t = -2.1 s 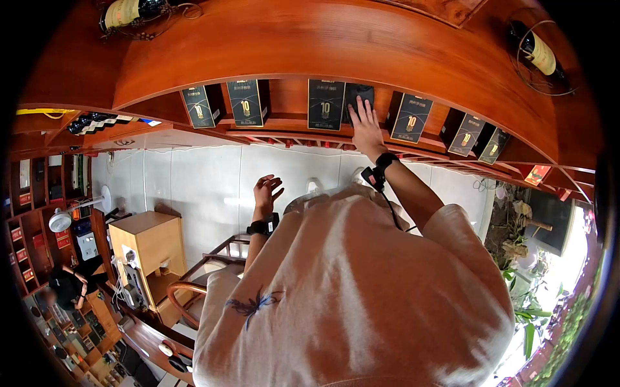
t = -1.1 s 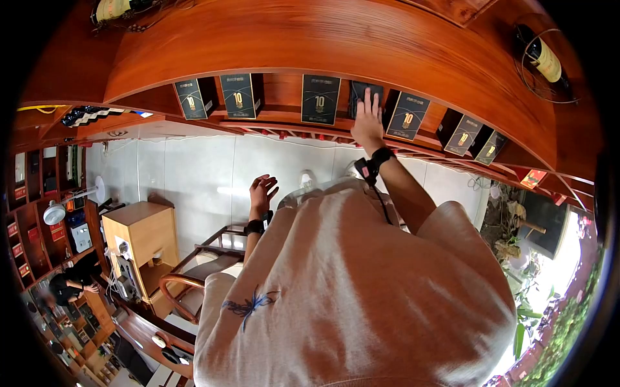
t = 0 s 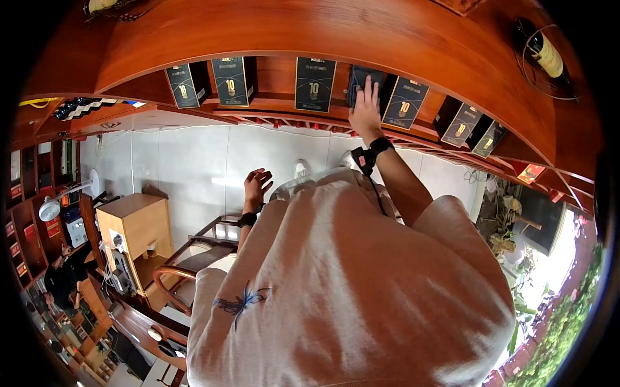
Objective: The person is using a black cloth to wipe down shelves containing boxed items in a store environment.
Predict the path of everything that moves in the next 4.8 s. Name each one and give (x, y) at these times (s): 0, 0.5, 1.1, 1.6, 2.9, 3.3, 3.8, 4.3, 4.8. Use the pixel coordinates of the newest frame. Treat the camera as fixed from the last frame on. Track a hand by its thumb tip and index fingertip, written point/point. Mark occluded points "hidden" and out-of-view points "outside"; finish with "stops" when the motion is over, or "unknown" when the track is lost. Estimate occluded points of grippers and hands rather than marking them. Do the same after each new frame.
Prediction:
black cloth: (364, 83) (365, 83) (356, 80) (357, 96) (258, 91) (259, 72) (263, 70) (269, 68) (257, 59)
left hand: (260, 172)/(263, 170) (262, 166)/(265, 163) (260, 169)/(263, 165) (251, 165)/(255, 162) (252, 106)/(257, 100) (237, 117)/(242, 103) (215, 128)/(215, 112) (214, 114)/(210, 96) (211, 135)/(210, 120)
right hand: (354, 107)/(359, 86) (350, 102)/(363, 87) (351, 90)/(356, 85) (369, 92)/(368, 86) (265, 90)/(258, 84) (266, 72)/(261, 65) (254, 100)/(257, 81) (262, 100)/(259, 84) (258, 67)/(259, 50)

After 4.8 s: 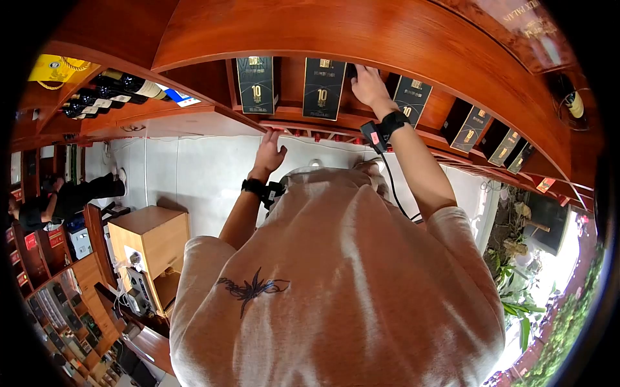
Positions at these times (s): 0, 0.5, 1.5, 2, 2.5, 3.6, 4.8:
black cloth: (354, 72) (360, 86) (368, 84) (361, 78) (361, 78) (354, 90) (268, 100)
left hand: (284, 148)/(282, 130) (302, 135)/(302, 110) (299, 133)/(301, 124) (299, 135)/(301, 126) (300, 137)/(302, 128) (301, 133)/(305, 126) (263, 140)/(270, 126)
right hand: (356, 81)/(355, 63) (353, 121)/(350, 108) (354, 106)/(363, 94) (355, 91)/(361, 79) (346, 104)/(352, 89) (359, 98)/(357, 88) (275, 100)/(275, 92)

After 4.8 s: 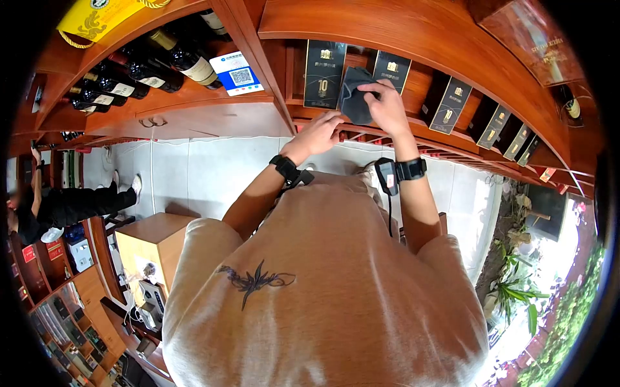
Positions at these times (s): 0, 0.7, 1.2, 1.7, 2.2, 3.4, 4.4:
black cloth: (356, 94) (348, 83) (358, 72) (357, 71) (354, 61) (353, 68) (458, 161)
left hand: (337, 134)/(343, 120) (331, 141)/(334, 131) (328, 143)/(331, 134) (324, 144)/(327, 133) (322, 144)/(325, 134) (319, 148)/(321, 139) (405, 180)/(407, 176)
right hand: (367, 95)/(362, 88) (352, 83)/(352, 73) (344, 103)/(342, 92) (343, 101)/(346, 85) (353, 70)/(357, 51) (344, 88)/(349, 86) (460, 182)/(461, 169)

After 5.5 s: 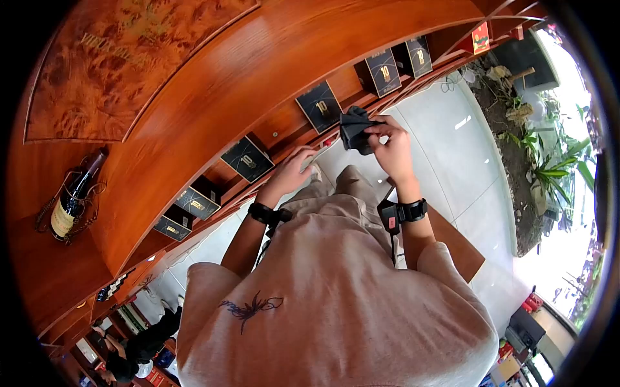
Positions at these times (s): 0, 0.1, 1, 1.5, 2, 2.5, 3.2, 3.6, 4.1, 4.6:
black cloth: (356, 130) (365, 118) (343, 83) (339, 80) (339, 74) (338, 76) (329, 78) (339, 76) (330, 72) (345, 75)
left hand: (311, 168)/(314, 153) (321, 154)/(323, 136) (361, 134)/(353, 117) (364, 127)/(360, 117) (365, 124)/(350, 103) (356, 128)/(344, 112) (362, 125)/(346, 121) (357, 129)/(346, 122) (356, 129)/(344, 120) (360, 127)/(346, 126)
right hand: (374, 137)/(369, 130) (380, 122)/(375, 116) (347, 86)/(338, 73) (351, 116)/(343, 104) (343, 104)/(335, 89) (351, 110)/(344, 100) (336, 80)/(330, 70) (348, 102)/(343, 92) (337, 75)/(333, 58) (352, 101)/(349, 92)

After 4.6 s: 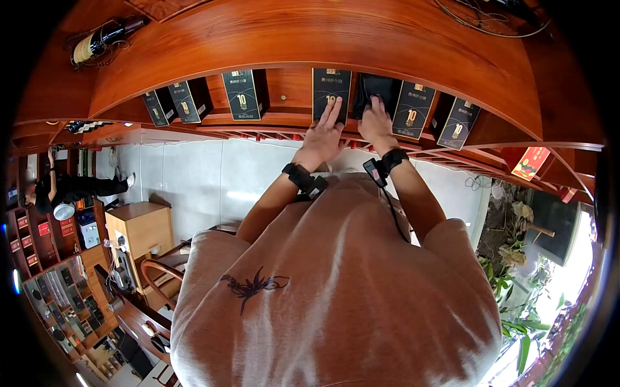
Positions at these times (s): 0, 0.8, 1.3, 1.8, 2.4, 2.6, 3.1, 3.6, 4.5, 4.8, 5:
black cloth: (375, 93) (368, 89) (361, 95) (384, 112) (451, 135) (443, 126) (439, 127) (443, 113) (446, 109) (442, 101) (438, 119)
left hand: (346, 141)/(337, 132) (341, 141)/(340, 132) (342, 141)/(342, 132) (342, 144)/(343, 131) (338, 143)/(342, 134) (352, 144)/(354, 128) (422, 169)/(422, 152) (391, 162)/(385, 149) (387, 162)/(383, 150) stops
right hand: (363, 118)/(368, 109) (359, 117)/(361, 105) (369, 98)/(377, 76) (394, 117)/(400, 103) (457, 138)/(465, 131) (449, 125)/(458, 117) (439, 106)/(445, 93) (447, 78)/(448, 66) (450, 80)/(454, 69) (440, 115)/(439, 96) (447, 106)/(444, 100)

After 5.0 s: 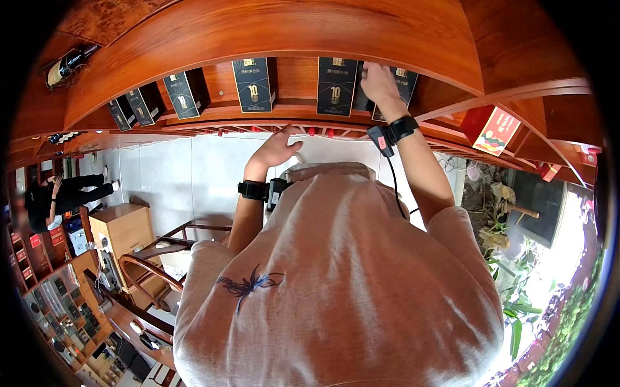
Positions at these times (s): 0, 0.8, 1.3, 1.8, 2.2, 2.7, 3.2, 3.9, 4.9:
black cloth: (360, 92) (364, 89) (362, 90) (369, 75) (361, 97) (367, 79) (383, 100) (392, 122) (478, 179)
left hand: (302, 143)/(301, 133) (306, 145)/(304, 134) (305, 144)/(302, 134) (308, 144)/(307, 133) (310, 145)/(308, 135) (314, 147)/(312, 134) (357, 136)/(361, 100) (382, 129)/(384, 106) (471, 176)/(477, 164)
right hand: (368, 77)/(366, 71) (370, 79)/(370, 67) (360, 109)/(361, 100) (378, 74)/(381, 69) (367, 118)/(367, 113) (375, 96)/(375, 94) (402, 113)/(404, 105) (408, 137)/(419, 125) (483, 190)/(490, 178)

